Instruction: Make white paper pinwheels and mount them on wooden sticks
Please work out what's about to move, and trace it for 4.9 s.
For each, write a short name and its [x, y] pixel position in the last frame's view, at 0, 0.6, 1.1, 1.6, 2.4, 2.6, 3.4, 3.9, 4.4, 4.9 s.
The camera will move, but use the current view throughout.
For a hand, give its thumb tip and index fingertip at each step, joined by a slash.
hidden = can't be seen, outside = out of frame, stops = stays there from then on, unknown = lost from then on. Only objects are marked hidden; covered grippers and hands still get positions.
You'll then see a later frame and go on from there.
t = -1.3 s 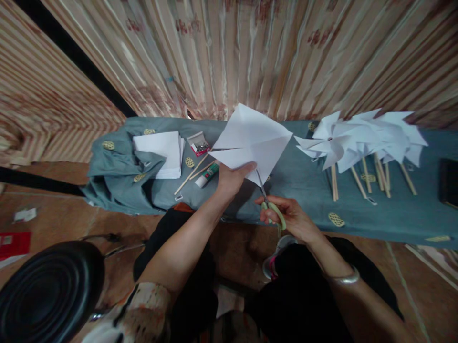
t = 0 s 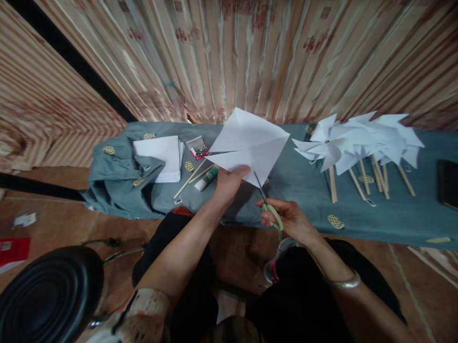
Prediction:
white paper square with diagonal slits: [249, 149] [254, 152] [253, 152] [258, 154] [260, 157] [261, 157] [264, 160] [263, 160] [254, 156] [263, 159]
scissors with pale green handles: [266, 201] [267, 200] [268, 199] [269, 197] [271, 196] [271, 196] [273, 196] [272, 196] [269, 197] [322, 169]
left hand: [251, 168]/[244, 158] [255, 172]/[250, 167] [256, 171]/[250, 166] [260, 175]/[254, 168] [262, 177]/[258, 173] [263, 178]/[258, 172] [266, 181]/[263, 177] [266, 181]/[263, 177] [259, 173]/[254, 169] [259, 182]/[254, 174]
right hand: [258, 217]/[254, 208] [260, 213]/[255, 205] [260, 213]/[256, 206] [261, 210]/[258, 203] [261, 210]/[259, 203] [260, 210]/[258, 202] [263, 206]/[263, 207] [261, 207]/[262, 205] [263, 209]/[259, 206] [315, 173]/[302, 174]

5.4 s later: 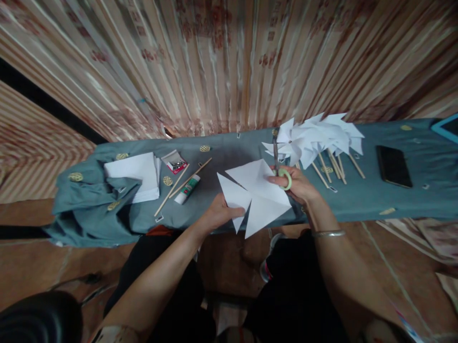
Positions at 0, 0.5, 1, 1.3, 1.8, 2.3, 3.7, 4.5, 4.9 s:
white paper square with diagonal slits: [254, 193] [248, 165] [236, 169] [223, 160] [221, 156] [225, 158] [225, 160] [224, 160] [229, 163]
scissors with pale green handles: [277, 167] [282, 162] [270, 166] [261, 177] [252, 205] stops
left hand: [248, 212]/[245, 204] [235, 179]/[241, 181] [247, 186]/[237, 178] [231, 178]/[223, 170] [228, 176]/[218, 164] [231, 178]/[222, 165] [231, 178]/[222, 168] [231, 179]/[223, 167] [236, 182]/[229, 172]
right hand: [268, 179]/[266, 171] [266, 164]/[269, 164] [255, 167]/[259, 169] [254, 179]/[251, 184] [251, 216]/[243, 213] [249, 216]/[245, 215] [248, 217]/[244, 214] stops

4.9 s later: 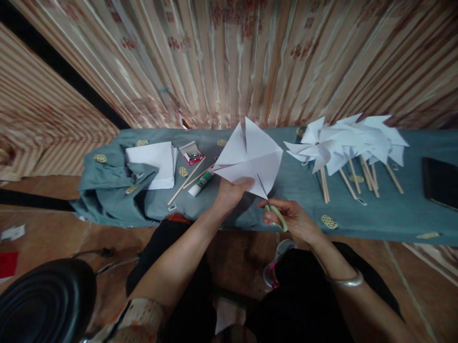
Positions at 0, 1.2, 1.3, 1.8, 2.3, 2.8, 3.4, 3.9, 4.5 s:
white paper square with diagonal slits: [248, 159] [255, 163] [258, 164] [258, 165] [257, 165] [257, 165] [256, 166] [244, 158] [261, 174]
scissors with pale green handles: [269, 203] [270, 202] [270, 202] [271, 202] [271, 201] [271, 202] [270, 201] [274, 204] [310, 173]
left hand: [254, 180]/[248, 168] [259, 185]/[253, 176] [259, 185]/[253, 177] [260, 187]/[254, 181] [260, 188]/[254, 181] [260, 187]/[254, 182] [260, 187]/[254, 180] [250, 176]/[244, 167] [257, 191]/[255, 182]
right hand: [261, 220]/[257, 211] [261, 218]/[260, 210] [261, 218]/[260, 210] [261, 216]/[261, 211] [261, 218]/[269, 215] [260, 216]/[267, 215] [260, 215]/[269, 216] [270, 216]/[266, 214] [295, 178]/[295, 176]

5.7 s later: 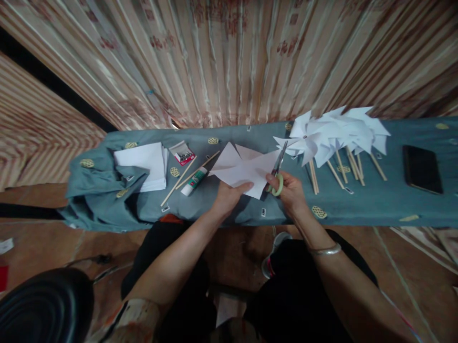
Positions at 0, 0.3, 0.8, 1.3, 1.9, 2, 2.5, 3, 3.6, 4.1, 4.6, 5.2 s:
white paper square with diagonal slits: [245, 169] [224, 151] [230, 154] [233, 154] [233, 154] [233, 154] [233, 152] [232, 154] [231, 154] [237, 158] [240, 158] [243, 160]
scissors with pale green handles: [276, 172] [265, 188] [254, 200] [255, 199] [255, 200] [254, 199] [253, 199] [254, 199] [255, 199] [255, 197] stops
left hand: [254, 183]/[246, 173] [237, 167]/[225, 154] [242, 169]/[229, 155] [244, 171]/[231, 157] [245, 172]/[232, 157] [245, 172]/[232, 157] [242, 172]/[232, 158] [241, 173]/[233, 160] [241, 173]/[234, 164] [245, 178]/[239, 171] [248, 181]/[242, 174] [250, 183]/[244, 176]
right hand: [264, 177]/[266, 178] [263, 193]/[253, 195] [248, 211]/[245, 209] [248, 208]/[246, 210] [248, 209]/[247, 211] [248, 209]/[247, 211] [246, 211]/[248, 211] [246, 209]/[247, 209] [246, 211]/[248, 210] [248, 207]/[249, 208] stops

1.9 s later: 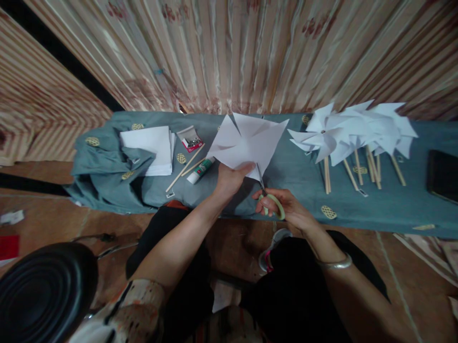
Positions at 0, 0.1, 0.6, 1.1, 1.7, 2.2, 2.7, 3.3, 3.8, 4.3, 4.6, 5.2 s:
white paper square with diagonal slits: [245, 143] [245, 142] [245, 141] [243, 144] [243, 144] [248, 147] [252, 148] [255, 150] [256, 151] [257, 152] [257, 152] [246, 150]
scissors with pale green handles: [265, 192] [265, 192] [263, 192] [263, 192] [264, 192] [266, 190] [266, 189] [267, 188] [268, 187] [269, 187] [269, 188] [284, 198]
left hand: [256, 163]/[242, 146] [256, 163]/[243, 146] [253, 163]/[243, 148] [251, 164]/[243, 150] [251, 164]/[244, 154] [255, 169]/[249, 162] [258, 172]/[252, 165] [260, 175]/[254, 167] [261, 177]/[255, 169] [264, 180]/[256, 173] [264, 179]/[257, 173] [257, 172]/[252, 160]
right hand: [258, 202]/[255, 203] [257, 201]/[255, 203] [255, 204]/[256, 204] [255, 202]/[254, 202] [254, 203]/[256, 202] [257, 199]/[256, 201] [257, 201]/[258, 200] [257, 200]/[259, 200] [257, 200]/[261, 202] [257, 198]/[265, 205] [257, 198]/[266, 205] [274, 209]/[277, 204]

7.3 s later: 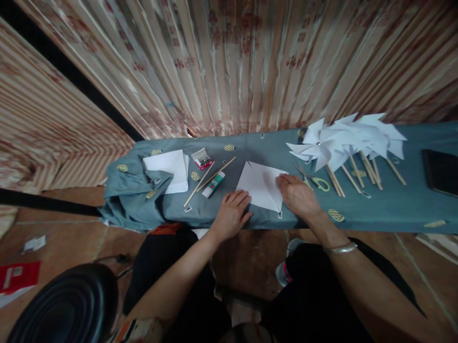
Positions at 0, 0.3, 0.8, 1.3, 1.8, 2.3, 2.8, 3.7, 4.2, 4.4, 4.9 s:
green and white glue stick: [215, 183] [215, 183] [215, 183] [214, 182] [238, 185] [263, 175] [258, 176] [288, 171] [273, 172] stops
white glue stick cap: [208, 191] [208, 191] [208, 191] [217, 194] [229, 197] [238, 191] [230, 188] [219, 184] stops
left hand: [251, 213]/[253, 199] [244, 213]/[246, 199] [198, 182]/[202, 177] [214, 184]/[214, 180] [238, 184]/[241, 185] [243, 185]/[245, 182] [229, 188]/[235, 177] [266, 208]/[267, 191] stops
right hand: [281, 185]/[275, 180] [280, 184]/[275, 181] [269, 179]/[266, 173] [262, 178]/[259, 174] [247, 184]/[243, 182] [271, 165]/[268, 170] [264, 172]/[267, 171] [291, 163]/[287, 169] [271, 172]/[272, 168] [270, 174]/[270, 169] [264, 178]/[269, 178]

